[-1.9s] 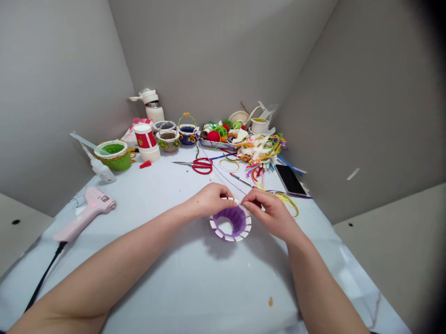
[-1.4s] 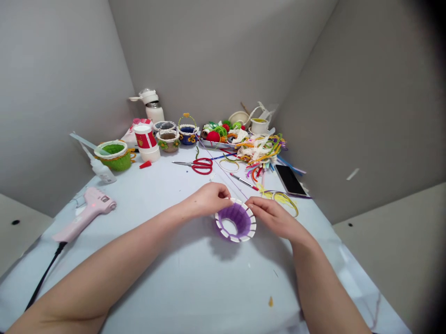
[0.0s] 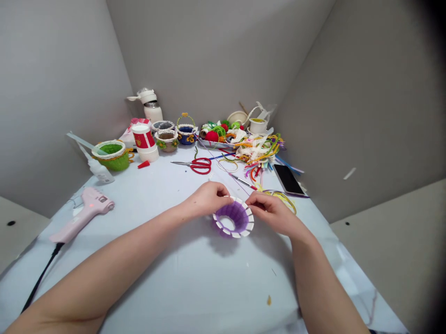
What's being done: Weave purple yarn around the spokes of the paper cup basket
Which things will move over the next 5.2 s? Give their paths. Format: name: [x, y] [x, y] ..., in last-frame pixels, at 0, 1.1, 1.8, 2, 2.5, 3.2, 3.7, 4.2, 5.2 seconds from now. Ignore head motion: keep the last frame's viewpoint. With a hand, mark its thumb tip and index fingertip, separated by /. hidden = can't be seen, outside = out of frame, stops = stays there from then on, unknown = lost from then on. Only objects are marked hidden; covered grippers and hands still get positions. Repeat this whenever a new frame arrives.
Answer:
right hand: [248, 206]/[246, 210] [248, 201]/[247, 205] [247, 204]/[247, 214] [244, 204]/[247, 216] [247, 203]/[247, 210] [246, 205]/[245, 212] [242, 207]/[238, 212] [249, 206]/[247, 209] [241, 204]/[237, 207]

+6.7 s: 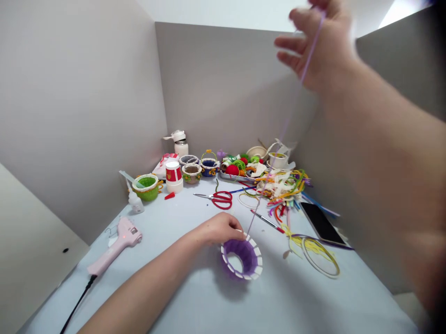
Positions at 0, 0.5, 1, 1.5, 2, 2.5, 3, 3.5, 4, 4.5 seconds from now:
small purple yarn ball: [222, 155] [318, 242] [254, 193] [242, 197] [234, 200] [225, 202] [223, 203] [213, 199] [211, 196] [221, 202]
purple yarn strand: [307, 65] [366, 103] [403, 105] [393, 87] [284, 230] [240, 208] [252, 189] [309, 176] [308, 183] [241, 202]
left hand: [247, 238]/[242, 239] [248, 241]/[244, 242] [247, 228]/[240, 228] [246, 204]/[246, 204] [240, 200]/[239, 197] [231, 206]/[232, 198] [226, 197]/[228, 198] [217, 193]/[217, 192] [213, 191]/[216, 190] [224, 196]/[228, 197]
right hand: [295, 19]/outside [339, 65]/[338, 57] [383, 45]/[384, 32] outside/[435, 64] [296, 212]/[285, 201] [236, 204]/[237, 210] [259, 186]/[261, 191] [348, 169]/[352, 176] unknown

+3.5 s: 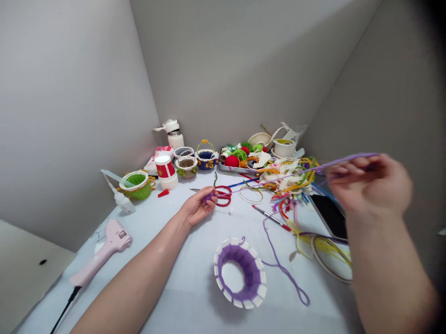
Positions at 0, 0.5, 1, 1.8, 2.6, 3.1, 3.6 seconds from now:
small purple yarn ball: [208, 197] [206, 194] [215, 201] [208, 199] [211, 199] [207, 200] [206, 148]
purple yarn strand: [324, 167] [322, 176] [238, 201] [345, 171] [269, 179] [361, 175] [340, 168]
left hand: [212, 190]/[212, 189] [208, 188]/[210, 187] [219, 194]/[223, 195] [212, 192]/[212, 190] [214, 194]/[214, 189] [212, 193]/[212, 190] [208, 146]/[209, 144]

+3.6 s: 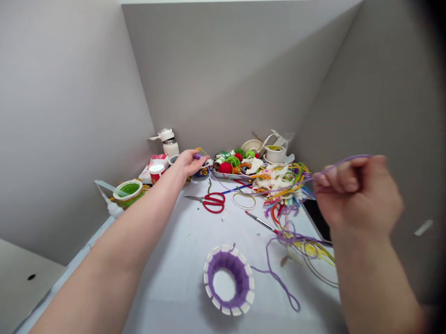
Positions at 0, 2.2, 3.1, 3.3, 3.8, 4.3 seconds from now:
purple yarn strand: [317, 175] [288, 251] [255, 233] [254, 235] [250, 245] [249, 255]
left hand: [200, 154]/[201, 152] [299, 312]/outside [223, 260]/[225, 255] [225, 266]/[230, 255] [235, 265]/[239, 257] [236, 258]/[235, 258]
right hand: [376, 151]/[356, 166] [241, 238]/[230, 235] [245, 257]/[246, 262] [248, 263]/[245, 269] [248, 256]/[246, 261] [252, 259]/[254, 262]

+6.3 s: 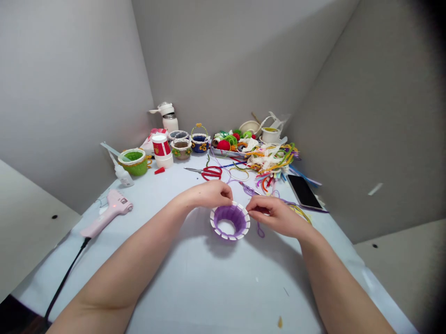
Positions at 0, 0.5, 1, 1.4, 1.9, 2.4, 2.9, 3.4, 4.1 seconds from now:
purple woven paper cup basket: [230, 221] [229, 223] [230, 224] [231, 225] [234, 224] stops
left hand: [229, 204]/[230, 206] [237, 208]/[235, 208] [240, 209]/[240, 208] [238, 207]/[238, 208] [234, 206]/[234, 208] [242, 212]/[240, 211] [242, 210]/[241, 212] [239, 207]/[238, 209] [244, 211]/[241, 208]

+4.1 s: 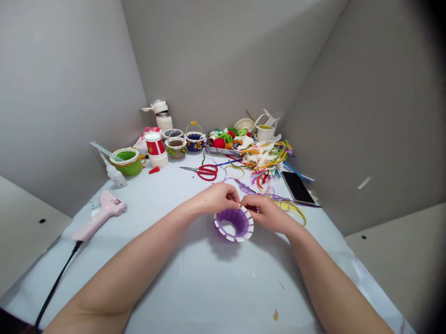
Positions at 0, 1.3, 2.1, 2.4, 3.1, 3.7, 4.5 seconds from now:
left hand: [241, 208]/[238, 206] [231, 203]/[232, 206] [241, 208]/[241, 204] [237, 206]/[238, 206] [234, 204]/[235, 206] [243, 206]/[242, 203] [237, 202]/[235, 204]
right hand: [241, 210]/[242, 217] [250, 212]/[247, 216] [239, 211]/[240, 217] [246, 209]/[243, 212] [255, 209]/[249, 213] [243, 210]/[243, 216] [253, 207]/[250, 211]

